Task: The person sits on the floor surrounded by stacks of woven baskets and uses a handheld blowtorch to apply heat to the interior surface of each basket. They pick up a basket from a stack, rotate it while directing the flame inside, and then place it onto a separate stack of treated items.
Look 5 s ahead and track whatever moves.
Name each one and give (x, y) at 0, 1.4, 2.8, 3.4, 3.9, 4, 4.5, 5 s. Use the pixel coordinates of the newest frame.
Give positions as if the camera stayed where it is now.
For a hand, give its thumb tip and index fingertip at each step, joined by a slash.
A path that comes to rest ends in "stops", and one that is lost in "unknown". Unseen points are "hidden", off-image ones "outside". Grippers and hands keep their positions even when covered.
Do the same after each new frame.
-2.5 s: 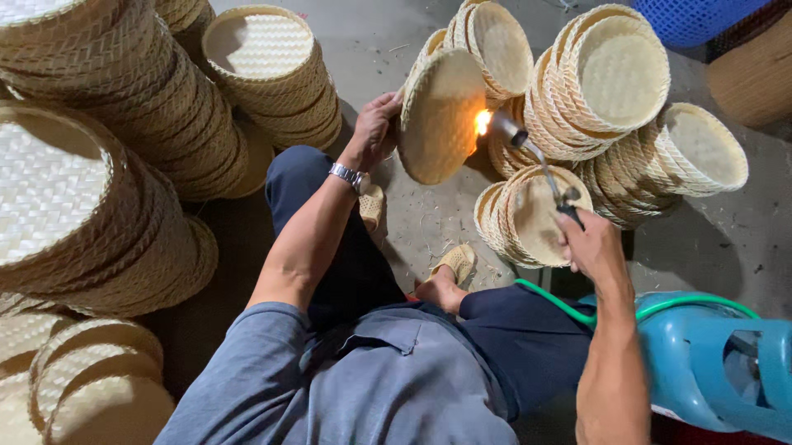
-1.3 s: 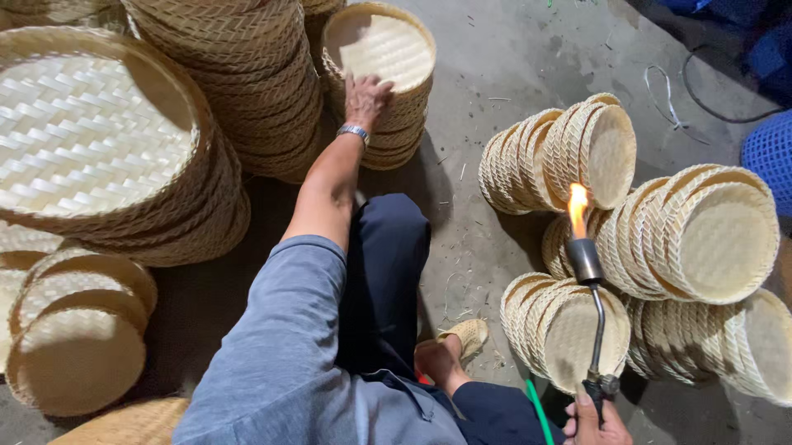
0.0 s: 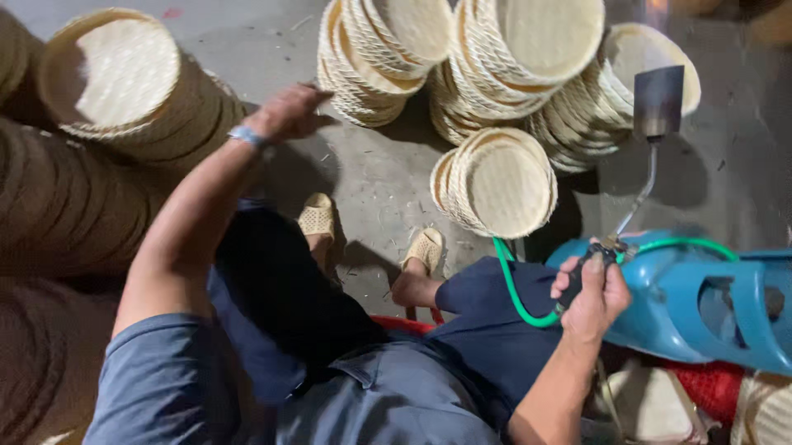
gas blowtorch with green hose: (646, 185) (485, 179) (491, 134) (484, 111) (451, 159) (433, 166) (465, 149) (519, 110)
round woven basket: (507, 183) (399, 111) (364, 68) (382, 98) (368, 84) (368, 81) (356, 78) (395, 107)
left hand: (335, 122)/(333, 94) (345, 126)/(343, 117) (312, 110)/(304, 88) (324, 122)/(320, 99) (315, 119)/(310, 100) (316, 119)/(310, 101) (310, 114)/(305, 100) (349, 173)/(343, 140)
right hand: (595, 257)/(591, 242) (496, 254)/(492, 252) (502, 206)/(503, 213) (501, 180)/(503, 194) (477, 218)/(482, 221) (459, 226)/(464, 233) (480, 208)/(490, 207) (477, 180)/(484, 190)

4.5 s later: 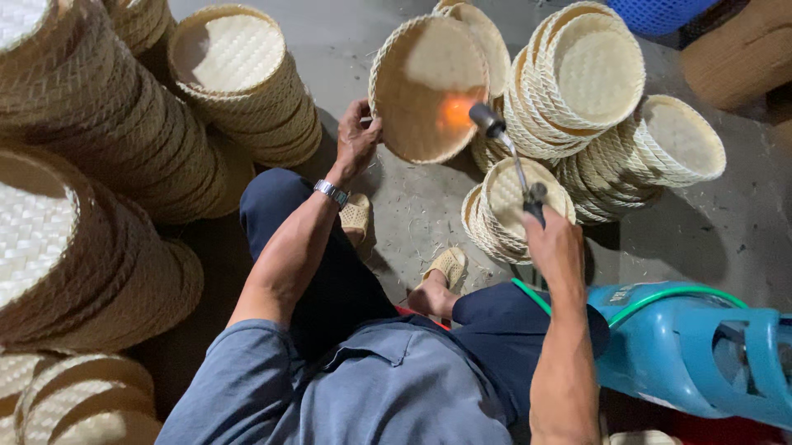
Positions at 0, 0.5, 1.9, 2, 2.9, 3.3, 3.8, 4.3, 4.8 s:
gas blowtorch with green hose: (515, 158) (567, 133) (467, 209) (479, 197) (507, 188) (531, 173) (536, 174) (552, 173) (531, 189)
round woven basket: (429, 89) (459, 114) (417, 96) (412, 91) (420, 79) (430, 83) (425, 105) (426, 98) (425, 94)
left hand: (380, 115)/(378, 104) (404, 168)/(404, 141) (377, 130)/(372, 127) (372, 129)/(367, 123) (361, 96)/(363, 89) (367, 78)/(368, 65) (378, 66)/(380, 60) (395, 47)/(405, 45) (424, 70)/(439, 46)
right hand: (521, 211)/(528, 214) (520, 188)/(524, 199) (494, 258)/(503, 248) (496, 254)/(508, 251) (532, 238)/(536, 239) (541, 234)/(544, 240) (549, 229)/(548, 239) (560, 239)/(556, 255) (556, 252)/(548, 263)

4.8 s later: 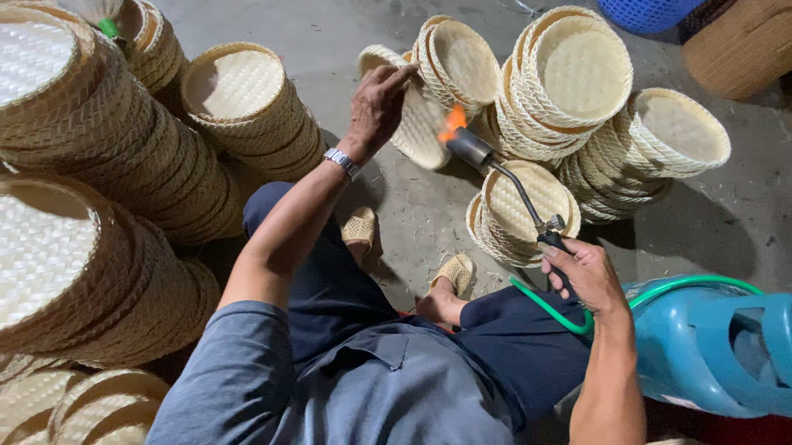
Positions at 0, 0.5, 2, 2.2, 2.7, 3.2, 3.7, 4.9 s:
gas blowtorch with green hose: (517, 188) (488, 189) (471, 198) (488, 195) (533, 146) (507, 151) (478, 197) (534, 159)
round woven basket: (406, 109) (402, 152) (379, 110) (379, 111) (393, 120) (396, 107) (370, 88) (386, 116)
left hand: (402, 87)/(414, 63) (389, 114)/(398, 114) (344, 119)/(352, 108) (341, 118)/(350, 108) (335, 111)/(348, 104) (342, 111)/(349, 100) (321, 105)/(327, 93) (328, 90)/(343, 83)
right hand: (548, 248)/(543, 260) (520, 240)/(519, 255) (502, 249)/(506, 265) (513, 244)/(515, 258) (560, 202)/(564, 226) (535, 218)/(537, 234) (517, 250)/(517, 257) (561, 218)/(562, 235)

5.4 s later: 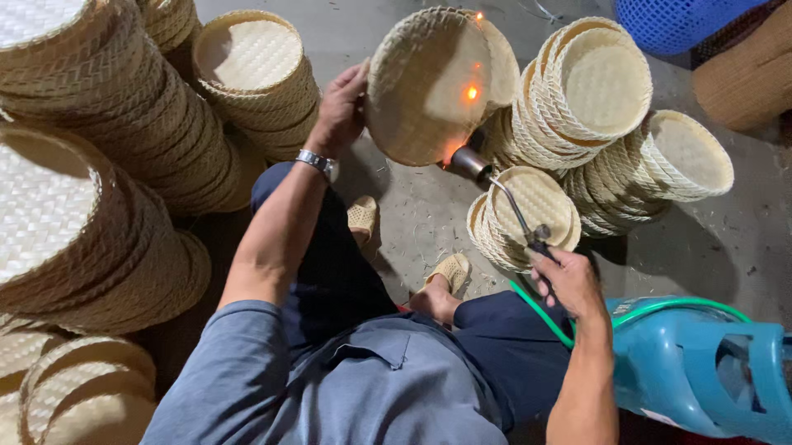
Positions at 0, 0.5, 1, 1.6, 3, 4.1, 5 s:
gas blowtorch with green hose: (507, 198) (515, 177) (517, 176) (504, 192) (741, 242) (539, 184) (496, 166)
round woven basket: (428, 87) (396, 76) (262, 14) (241, 52) stops
round woven basket: (531, 205) (531, 205) (531, 205) (531, 205) (539, 209) (431, 82) (407, 77)
left hand: (363, 69)/(379, 65) (376, 67)/(385, 59) (298, 55)/(304, 66) (271, 102)/(278, 91) (502, 198)/(492, 172) (386, 120)/(379, 122) (369, 121)/(365, 119)
right hand: (535, 253)/(532, 263) (530, 237)/(526, 244) (527, 249)/(525, 252) (514, 256)/(512, 254) (660, 279)/(658, 267) (527, 247)/(525, 243) (507, 221)/(509, 226)

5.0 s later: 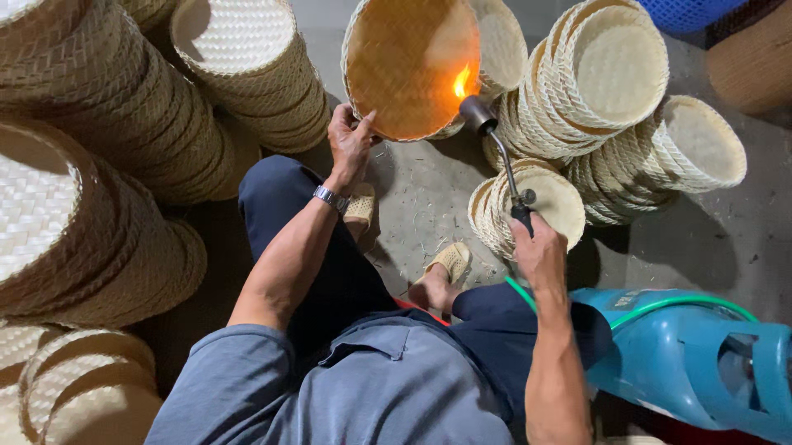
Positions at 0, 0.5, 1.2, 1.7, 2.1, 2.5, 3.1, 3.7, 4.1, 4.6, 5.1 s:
gas blowtorch with green hose: (505, 161) (533, 144) (477, 117) (494, 160) (531, 125) (603, 134) (573, 142) (456, 192) (476, 188) (505, 173) (517, 169)
round woven basket: (412, 64) (427, 84) (439, 107) (425, 79) (460, 105) (497, 143) (460, 237) (387, 93) (382, 74) (396, 84) (417, 106)
left hand: (370, 111)/(366, 109) (375, 116)/(375, 109) (388, 122)/(386, 114) (383, 118)/(378, 116) (400, 151)/(400, 148) (438, 196)/(444, 182) (422, 184)/(430, 181) (370, 123)/(362, 118) (360, 119)/(354, 117) (357, 120)/(352, 115) (367, 121)/(357, 113)
right hand: (515, 218)/(516, 223) (535, 206)/(532, 213) (492, 180)/(496, 194) (499, 224)/(497, 232) (499, 191)/(502, 197) (534, 196)/(546, 202) (544, 217)/(548, 224) (487, 247)/(494, 237) (488, 240)/(498, 239) (519, 226)/(526, 228) (527, 225)/(531, 228)

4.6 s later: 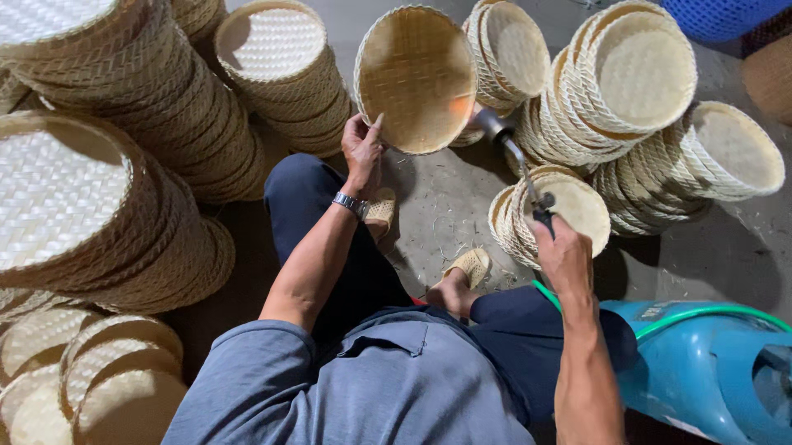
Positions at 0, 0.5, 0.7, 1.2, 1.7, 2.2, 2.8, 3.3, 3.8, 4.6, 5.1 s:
gas blowtorch with green hose: (522, 169) (535, 165) (538, 166) (538, 172) (496, 173) (531, 199) (506, 170) (489, 191) (505, 166) (553, 142) (504, 188)
round woven basket: (416, 79) (433, 98) (438, 115) (458, 142) (456, 155) (447, 136) (441, 139) (442, 113) (445, 105) (434, 86) (416, 70)
left hand: (378, 119)/(373, 114) (387, 119)/(377, 112) (391, 126)/(379, 113) (404, 149)/(411, 122) (413, 181)/(424, 135) (422, 148)/(412, 135) (398, 122)/(406, 127) (390, 110)/(400, 110) (382, 106)/(392, 103) (367, 99)/(381, 90) (354, 93)/(368, 82)
right hand: (536, 222)/(543, 224) (544, 221)/(548, 225) (547, 218)/(550, 229) (543, 222)/(550, 228) (511, 225)/(517, 222) (541, 250)/(540, 255) (511, 232)/(515, 242) (517, 249)/(514, 255) (527, 231)/(526, 243) (563, 205)/(564, 226) (529, 251)/(524, 255)

